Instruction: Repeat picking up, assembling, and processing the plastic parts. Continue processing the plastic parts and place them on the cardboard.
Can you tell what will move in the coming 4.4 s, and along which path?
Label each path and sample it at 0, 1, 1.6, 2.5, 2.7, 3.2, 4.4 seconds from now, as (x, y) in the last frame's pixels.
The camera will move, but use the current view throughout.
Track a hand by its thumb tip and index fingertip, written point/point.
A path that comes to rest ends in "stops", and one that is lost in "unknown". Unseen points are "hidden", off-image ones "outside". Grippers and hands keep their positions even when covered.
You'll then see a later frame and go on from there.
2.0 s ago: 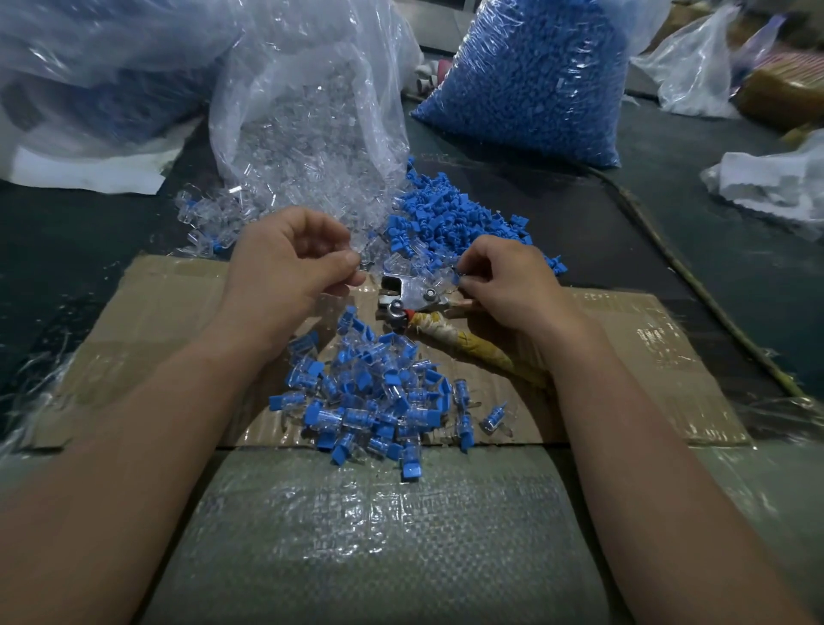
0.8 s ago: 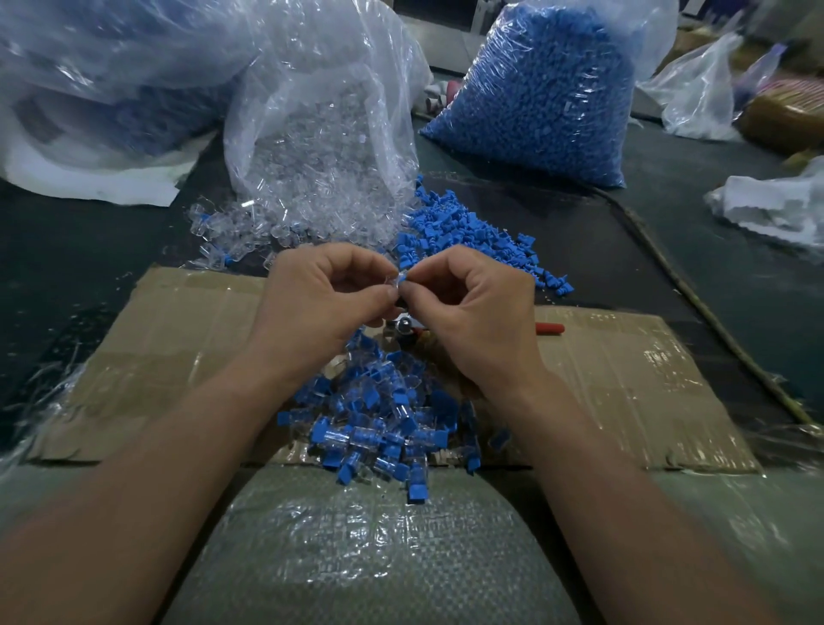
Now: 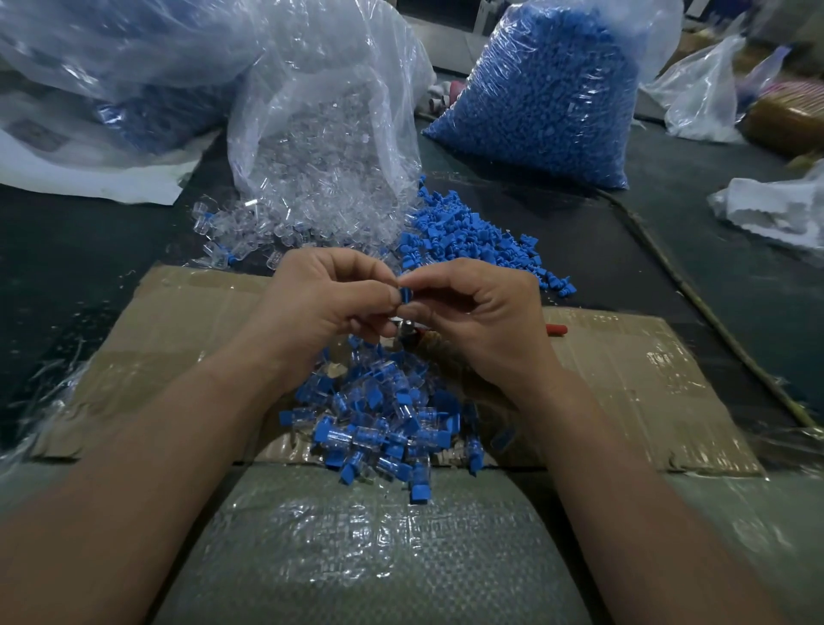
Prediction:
pliers with yellow-wrapped handle: (417, 331) (449, 340) (470, 272) (446, 293) (444, 294) (441, 295) (449, 328)
clear plastic housing: (397, 298) (385, 285) (380, 269) (385, 268) (383, 268) (378, 268) hidden
blue plastic insert: (404, 295) (389, 276) (377, 260) (380, 261) (378, 263) (373, 263) hidden
left hand: (404, 305)/(400, 296) (386, 286)/(381, 277) (371, 269)/(369, 262) (375, 269)/(379, 262) (373, 268)/(376, 263) (366, 266)/(369, 259) (377, 283)/(383, 258)
right hand: (398, 303)/(396, 266) (458, 372)/(455, 311) (475, 311)/(473, 285) (450, 328)/(452, 306) (449, 330)/(448, 306) (444, 328)/(439, 303) (437, 366)/(456, 302)

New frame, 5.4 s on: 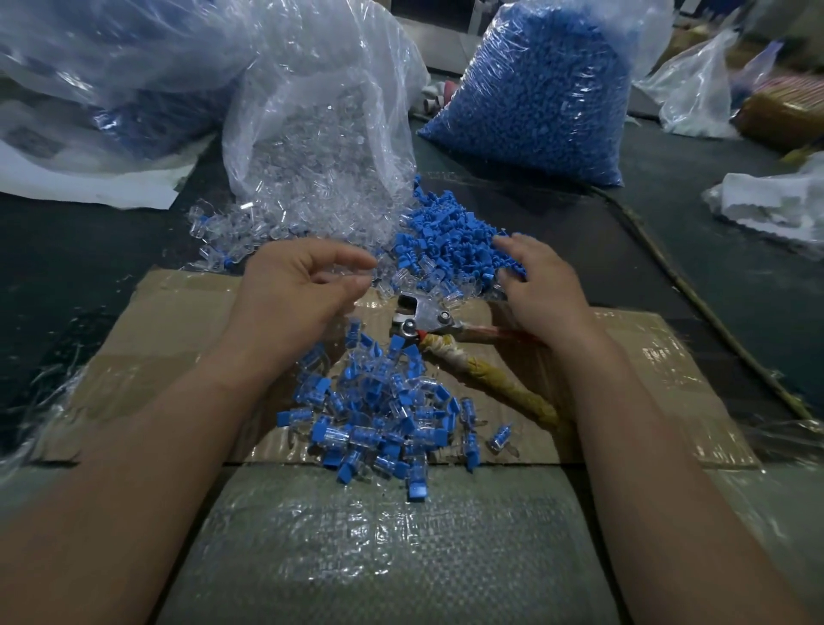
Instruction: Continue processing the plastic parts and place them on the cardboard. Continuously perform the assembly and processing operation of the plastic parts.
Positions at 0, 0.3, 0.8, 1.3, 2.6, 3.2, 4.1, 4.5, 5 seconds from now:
clear plastic housing: (372, 272) (372, 265) (375, 270) (376, 269) (388, 278) (391, 286) (397, 294) (387, 287) (379, 276)
blue plastic insert: hidden hidden hidden (473, 313) (398, 276) (397, 285) (403, 291) (392, 282) (382, 270)
left hand: (368, 273)/(383, 260) (368, 267)/(375, 254) (370, 272)/(378, 255) (370, 274)/(378, 258) (394, 287)/(392, 268) (396, 292)/(391, 280) (398, 300)/(396, 288) (388, 289)/(386, 279) (377, 278)/(373, 267)
right hand: (500, 266)/(493, 232) (503, 293)/(465, 284) (492, 291)/(480, 267) (474, 308)/(464, 295) (398, 276)/(404, 278) (382, 300)/(386, 269) (399, 295)/(395, 264) (428, 293)/(434, 265) (449, 384)/(449, 312)

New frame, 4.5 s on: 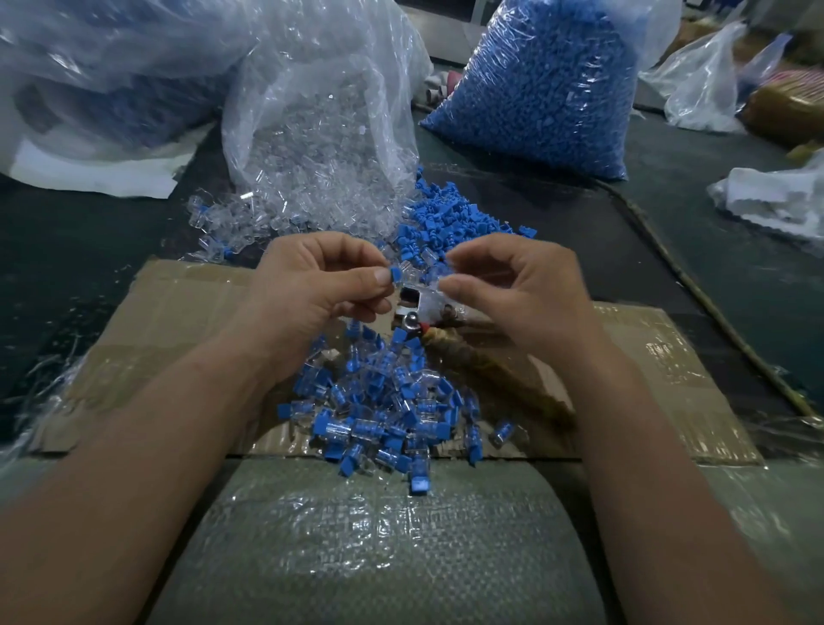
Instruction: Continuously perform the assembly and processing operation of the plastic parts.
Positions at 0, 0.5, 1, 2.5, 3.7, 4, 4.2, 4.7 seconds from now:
pliers with yellow-wrapped handle: (452, 340) (453, 339) (486, 275) (441, 288) (445, 323) (443, 325) (416, 318) (416, 318)
clear plastic housing: (390, 280) (382, 269) (376, 263) (383, 256) hidden hidden hidden hidden
blue plastic insert: (395, 274) (385, 262) (375, 254) (378, 250) hidden hidden hidden hidden
left hand: (391, 282)/(389, 271) (380, 271)/(376, 260) (368, 262)/(368, 253) (377, 256)/(377, 247) (372, 268)/(373, 264) (342, 265)/(357, 229) (363, 285)/(359, 234) (356, 277)/(362, 263)
right hand: (432, 287)/(437, 258) (451, 378)/(451, 306) (487, 299)/(488, 292) (434, 308)/(450, 306) (416, 356)/(438, 305) (426, 336)/(440, 298) (454, 284)/(463, 281) (485, 262)/(494, 275)

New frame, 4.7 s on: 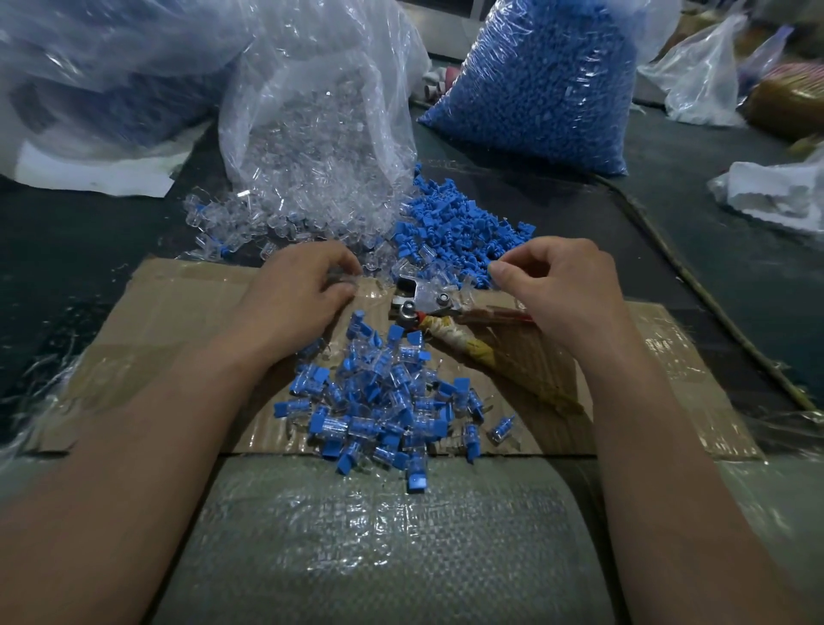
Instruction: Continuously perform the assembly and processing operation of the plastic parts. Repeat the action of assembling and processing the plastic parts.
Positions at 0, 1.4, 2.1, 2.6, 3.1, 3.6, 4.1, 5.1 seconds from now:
pliers with yellow-wrapped handle: (451, 330) (451, 330) (451, 330) (451, 330) (451, 330) (451, 330) (451, 330) (461, 269)
clear plastic housing: (349, 277) (375, 258) (389, 273) (388, 268) (392, 270) (389, 281) (379, 272) (372, 253)
blue plastic insert: hidden hidden (397, 272) (395, 266) (399, 267) (395, 280) (379, 263) (369, 243)
left hand: (354, 274)/(359, 260) (366, 261)/(376, 248) (394, 275)/(394, 264) (391, 269)/(389, 258) (385, 274)/(393, 262) (390, 287)/(388, 273) (374, 268)/(372, 263) (367, 251)/(364, 241)
right hand: (483, 258)/(492, 271) (500, 251)/(486, 246) (395, 270)/(403, 264) (387, 282)/(384, 238) (400, 274)/(397, 239) (392, 286)/(388, 252) (457, 328)/(465, 282) (466, 298)/(468, 269)

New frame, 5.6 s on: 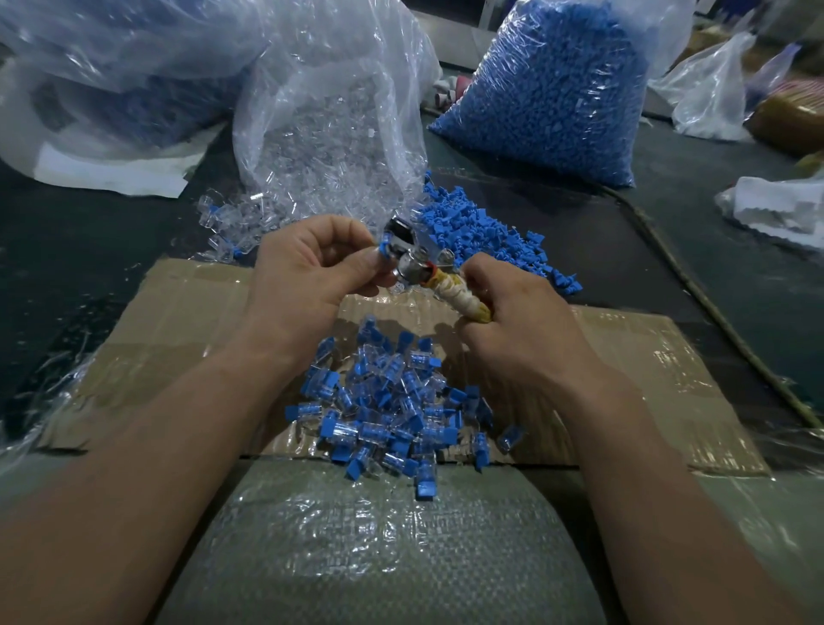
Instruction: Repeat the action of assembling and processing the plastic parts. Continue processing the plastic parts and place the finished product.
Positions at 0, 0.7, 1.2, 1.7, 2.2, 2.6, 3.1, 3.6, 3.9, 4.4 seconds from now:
pliers with yellow-wrapped handle: (452, 286) (462, 297) (457, 324) (450, 324) (459, 333) stops
left hand: (381, 257)/(382, 249) (380, 252)/(376, 241) (425, 333)/(434, 325) (353, 268)/(365, 233) (355, 274)/(364, 257) (375, 281)/(382, 244) (360, 263)/(378, 241) (375, 262)/(388, 251) stops
right hand: (453, 321)/(460, 298) (469, 325)/(461, 289) (447, 362)/(456, 284) (443, 318)/(451, 275) (470, 287)/(463, 282) (473, 285)/(462, 277) (490, 268)/(472, 264) (513, 260)/(493, 247) (482, 273)/(470, 249) (505, 287)/(485, 277)

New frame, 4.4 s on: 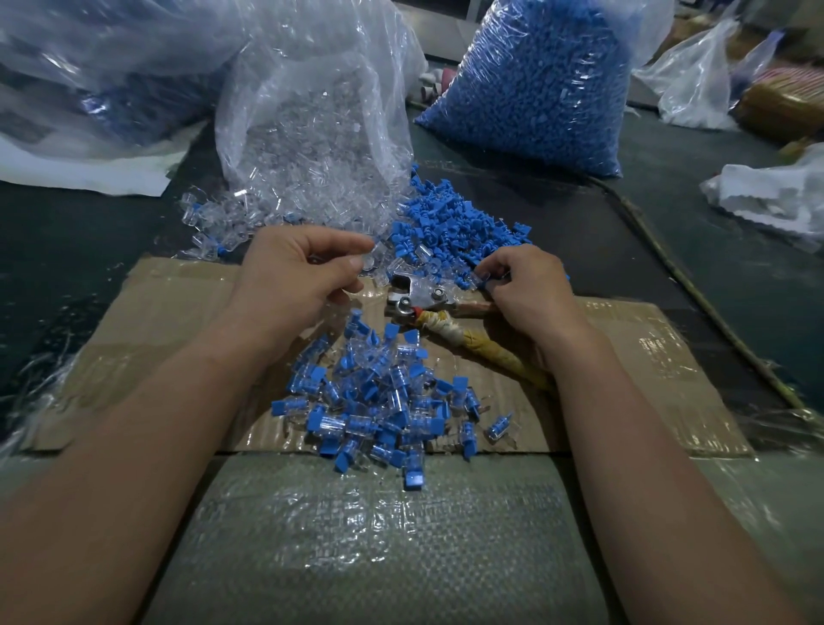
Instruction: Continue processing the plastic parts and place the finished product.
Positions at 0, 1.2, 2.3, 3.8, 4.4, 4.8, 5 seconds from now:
clear plastic housing: (367, 260) (379, 261) (390, 274) (389, 279) (387, 286) (378, 278) (379, 274)
blue plastic insert: hidden (456, 260) (403, 274) (397, 277) (394, 285) (382, 270) (381, 265)
left hand: (361, 261)/(376, 241) (373, 271)/(381, 252) (390, 283)/(395, 267) (388, 294)/(390, 275) (390, 294)/(391, 281) (377, 278)/(376, 270) (379, 276)/(375, 267)
right hand: (492, 279)/(472, 269) (448, 251)/(440, 225) (384, 285)/(390, 254) (392, 286)/(389, 249) (389, 292)/(385, 257) (457, 303)/(461, 266) (458, 371)/(456, 290)

